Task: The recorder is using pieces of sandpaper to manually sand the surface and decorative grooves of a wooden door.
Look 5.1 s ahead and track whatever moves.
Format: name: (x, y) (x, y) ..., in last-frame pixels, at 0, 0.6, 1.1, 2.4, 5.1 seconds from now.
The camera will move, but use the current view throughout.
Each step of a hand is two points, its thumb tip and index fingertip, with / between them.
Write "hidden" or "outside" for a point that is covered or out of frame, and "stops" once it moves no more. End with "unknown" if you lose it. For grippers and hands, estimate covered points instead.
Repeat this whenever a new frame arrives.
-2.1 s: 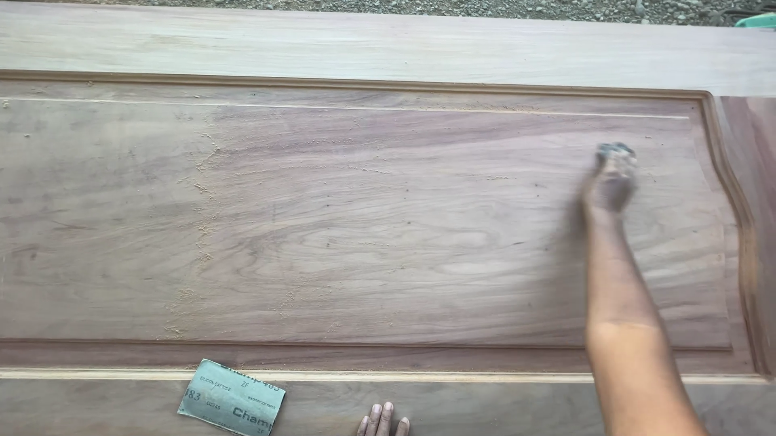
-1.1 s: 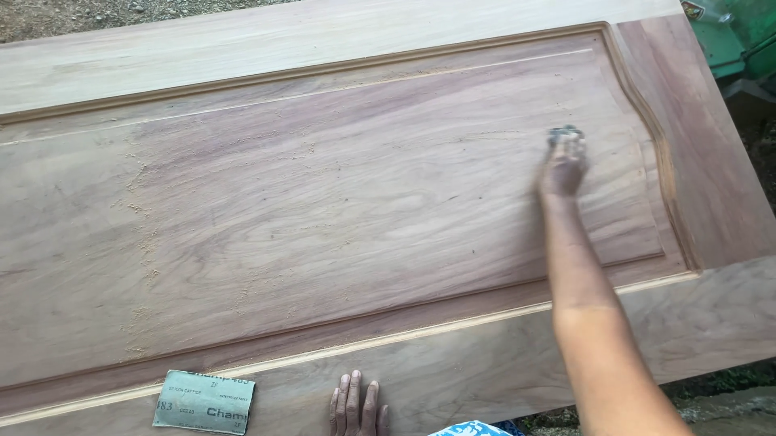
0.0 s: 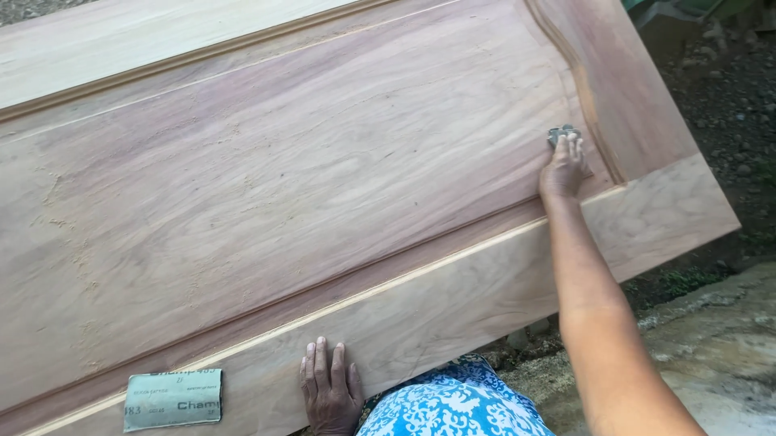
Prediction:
small dark worn sandpaper piece: (563, 137) (567, 117) (529, 88) (516, 51) (470, 29)
left hand: (352, 364)/(338, 344) (362, 356)/(348, 341) (466, 319)/(443, 307) (456, 319)/(436, 307) (439, 327)/(422, 320)
right hand: (550, 143)/(556, 128) (550, 121)/(552, 107) (533, 111)/(526, 91) (517, 67)/(508, 52) (471, 42)/(464, 31)

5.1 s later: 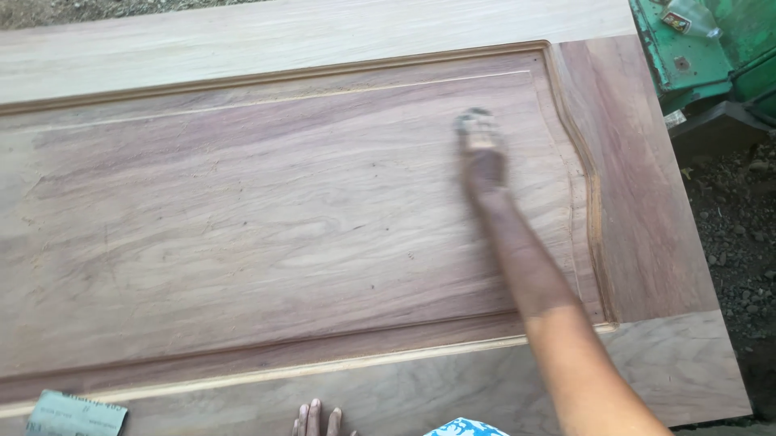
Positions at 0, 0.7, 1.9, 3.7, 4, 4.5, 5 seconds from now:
small dark worn sandpaper piece: (474, 122) (441, 173) (556, 244) (365, 327) (557, 346) (628, 358) (629, 352)
left hand: (348, 424)/(333, 410) outside/(327, 416) outside/(327, 426) unknown
right hand: (472, 136)/(467, 122) (452, 191)/(433, 170) (558, 266)/(556, 242) (385, 338)/(375, 322) (563, 356)/(573, 332) (641, 372)/(653, 351) (642, 364)/(643, 341)

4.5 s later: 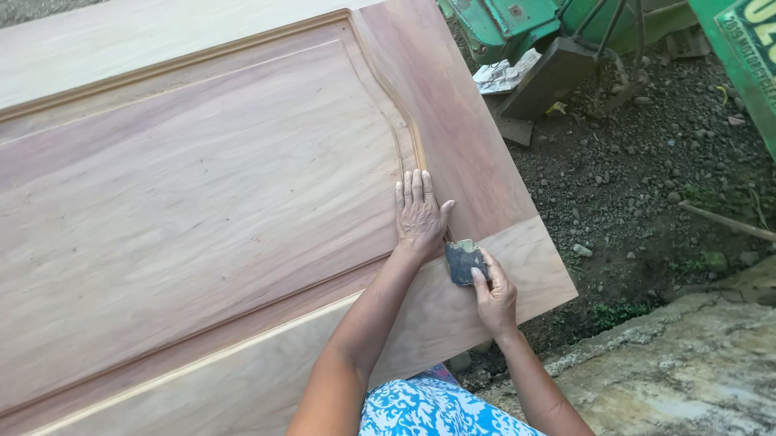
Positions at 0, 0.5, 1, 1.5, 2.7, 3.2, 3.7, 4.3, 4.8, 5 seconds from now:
small dark worn sandpaper piece: (466, 262) (470, 256) (437, 247) (387, 241) (218, 198) (194, 188) (359, 112) (64, 185) (292, 47) (327, 61)
left hand: (452, 202)/(423, 171) (450, 178)/(420, 154) (433, 249)/(431, 240) (385, 258)/(382, 241) (230, 202)/(230, 200) (213, 189)/(208, 189) (342, 128)/(341, 120) (77, 185)/(80, 186) (291, 57)/(294, 57) (320, 71)/(321, 69)
right hand: (476, 270)/(484, 250) (479, 263)/(480, 244) (463, 251)/(460, 242) (520, 212)/(534, 189) (521, 220)/(537, 199) (519, 218)/(535, 196) (516, 219)/(532, 194) (510, 216)/(525, 190) stops

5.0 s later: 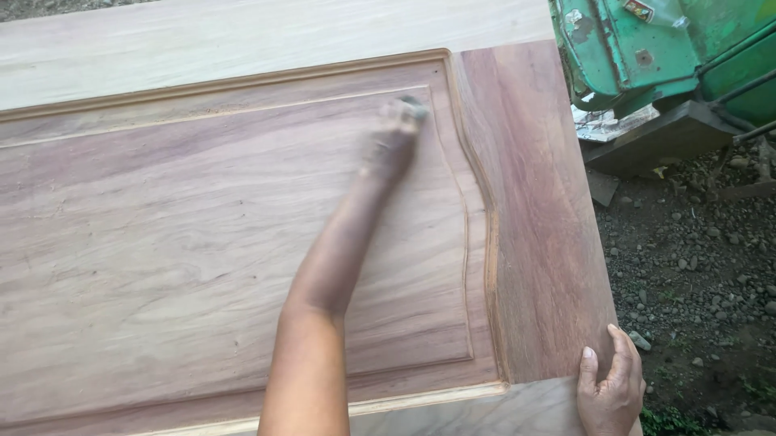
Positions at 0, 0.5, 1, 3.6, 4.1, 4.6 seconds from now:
small dark worn sandpaper piece: (411, 109) (283, 104) (214, 176) (52, 420) (42, 415) (196, 371)
left hand: (400, 120)/(401, 116) (303, 107)/(292, 110) (231, 171)/(233, 176) (48, 418)/(37, 411) (34, 417)/(35, 417) (193, 385)/(189, 389)

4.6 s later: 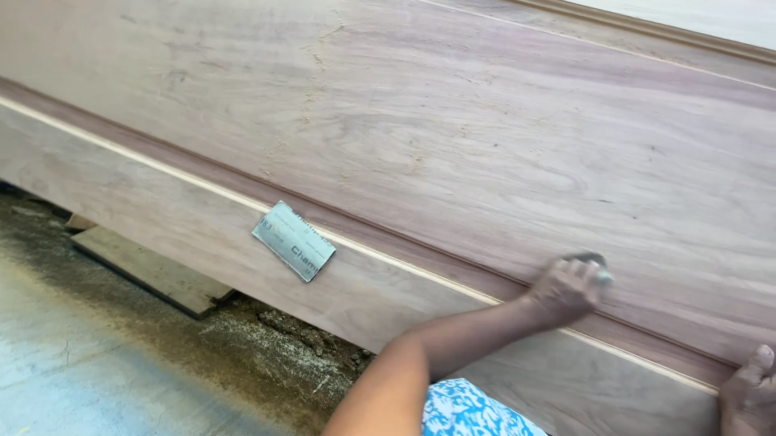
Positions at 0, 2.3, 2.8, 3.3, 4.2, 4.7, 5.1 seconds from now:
small dark worn sandpaper piece: (590, 268) outside (522, 122) (543, 254) (358, 144) (447, 177) (290, 88)
left hand: (578, 276)/(570, 278) (432, 5)/(427, 8) (516, 136)/(519, 130) (538, 253)/(529, 255) (354, 148)/(356, 140) (443, 178)/(439, 182) (303, 95)/(301, 87)

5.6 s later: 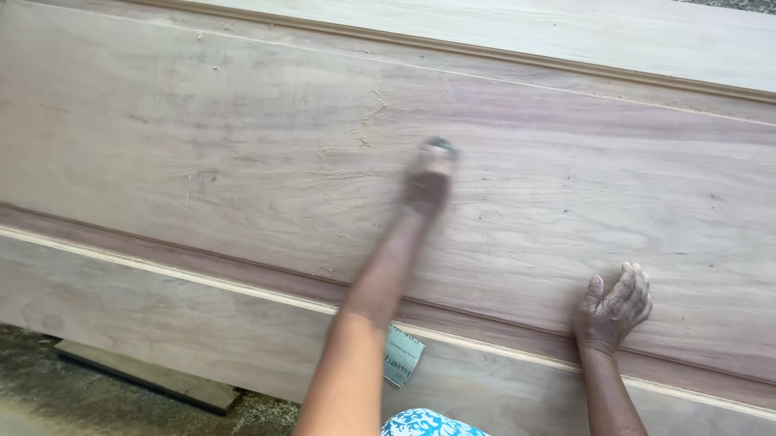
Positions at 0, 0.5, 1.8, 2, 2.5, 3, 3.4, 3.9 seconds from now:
small dark worn sandpaper piece: (439, 150) (520, 157) (481, 74) (381, 67) (568, 194) (533, 222) (389, 205) (479, 287)
left hand: (440, 158)/(439, 154) (514, 163)/(508, 164) (476, 78)/(471, 78) (402, 67)/(392, 74) (558, 202)/(556, 199) (525, 231)/(521, 230) (410, 215)/(399, 207) (472, 303)/(472, 297)
right hand: (594, 276)/(628, 264) (592, 276)/(627, 264) (595, 272)/(629, 260) (597, 277)/(631, 261) (606, 289)/(637, 275) (606, 294)/(637, 280) stops

